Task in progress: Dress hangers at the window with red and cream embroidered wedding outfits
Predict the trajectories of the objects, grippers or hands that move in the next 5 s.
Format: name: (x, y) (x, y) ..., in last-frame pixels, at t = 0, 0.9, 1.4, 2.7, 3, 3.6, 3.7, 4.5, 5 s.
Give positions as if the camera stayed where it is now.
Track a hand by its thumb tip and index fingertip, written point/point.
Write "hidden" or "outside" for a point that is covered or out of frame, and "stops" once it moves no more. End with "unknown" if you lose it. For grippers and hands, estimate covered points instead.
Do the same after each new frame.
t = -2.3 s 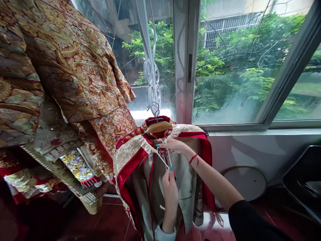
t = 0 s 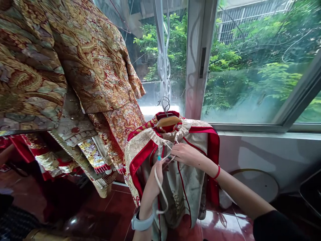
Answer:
cream drawstring skirt with red trim: (172, 171) (177, 162) (179, 166) (172, 169) (164, 169) (166, 171) (167, 172) (168, 169) (169, 167)
left hand: (160, 160)/(167, 161) (171, 141)/(173, 143) (124, 161)/(119, 172) (134, 144)/(131, 138) (126, 140)/(125, 136) (151, 151)/(154, 149) (159, 159)/(161, 159) (162, 144)/(160, 151) (162, 154)/(163, 155)
right hand: (172, 157)/(174, 160) (180, 147)/(172, 147) (200, 139)/(196, 140) (194, 125)/(193, 126) (191, 132)/(190, 128) (170, 144)/(168, 140) (167, 141)/(166, 139) (183, 145)/(184, 149) (187, 145)/(185, 146)

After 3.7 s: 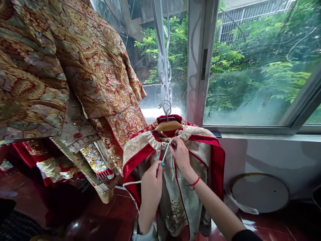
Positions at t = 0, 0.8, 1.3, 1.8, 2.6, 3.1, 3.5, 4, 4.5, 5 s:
left hand: (163, 165)/(165, 166) (166, 149)/(164, 156) (166, 160)/(167, 161) (165, 149)/(164, 142) (169, 148)/(171, 148) (156, 149)/(158, 151) (160, 150)/(159, 153) (164, 155)/(163, 159) (162, 152)/(159, 157) (135, 153)/(126, 146)
right hand: (171, 146)/(169, 143) (187, 150)/(189, 154) (192, 149)/(189, 151) (178, 136)/(176, 139) (173, 145)/(170, 146) (189, 140)/(186, 144) (187, 136)/(184, 139) (189, 138)/(187, 141) (190, 143)/(190, 147) (201, 133)/(199, 125)

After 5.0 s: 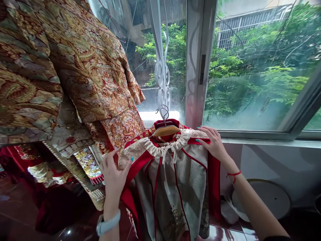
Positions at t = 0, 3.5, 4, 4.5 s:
cream drawstring skirt with red trim: (170, 184) hidden (178, 184) (178, 184)

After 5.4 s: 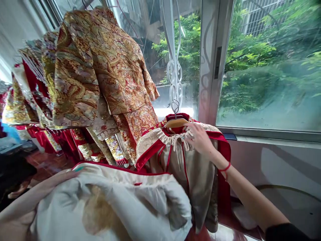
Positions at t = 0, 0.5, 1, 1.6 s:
cream drawstring skirt with red trim: (183, 164) (179, 174) (185, 176) (189, 173)
right hand: (184, 139)/(183, 131) (190, 124)/(187, 122) (188, 125)/(185, 122) (189, 123)/(183, 122)

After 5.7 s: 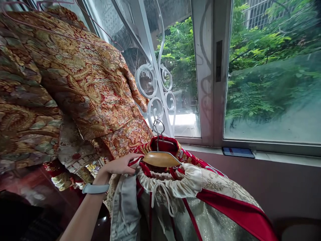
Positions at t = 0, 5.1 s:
cream and gold embroidered jacket: (123, 204) (139, 212)
left hand: (134, 171)/(147, 157) (147, 174)/(149, 159)

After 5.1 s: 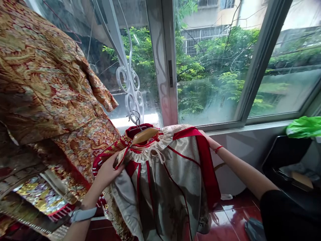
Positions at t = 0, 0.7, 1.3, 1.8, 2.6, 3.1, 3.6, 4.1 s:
cream drawstring skirt with red trim: (163, 187) (170, 188) (166, 187) stops
cream and gold embroidered jacket: (120, 194) (116, 177) (108, 176) (113, 172) (116, 175) (138, 168) (155, 163) (160, 168)
left hand: (124, 163)/(123, 152) (185, 142)/(192, 132) (177, 137)/(182, 131) (175, 138)/(177, 133) (179, 146)/(182, 139) (166, 138)/(165, 136) (184, 162)/(186, 160) (179, 182)/(178, 183)
right hand: (189, 130)/(191, 133) (196, 126)/(198, 125) (201, 130)/(198, 127) (190, 146)/(189, 147) (193, 165)/(190, 153) (195, 143)/(192, 136) (197, 137)/(198, 140) (178, 146)/(173, 139)

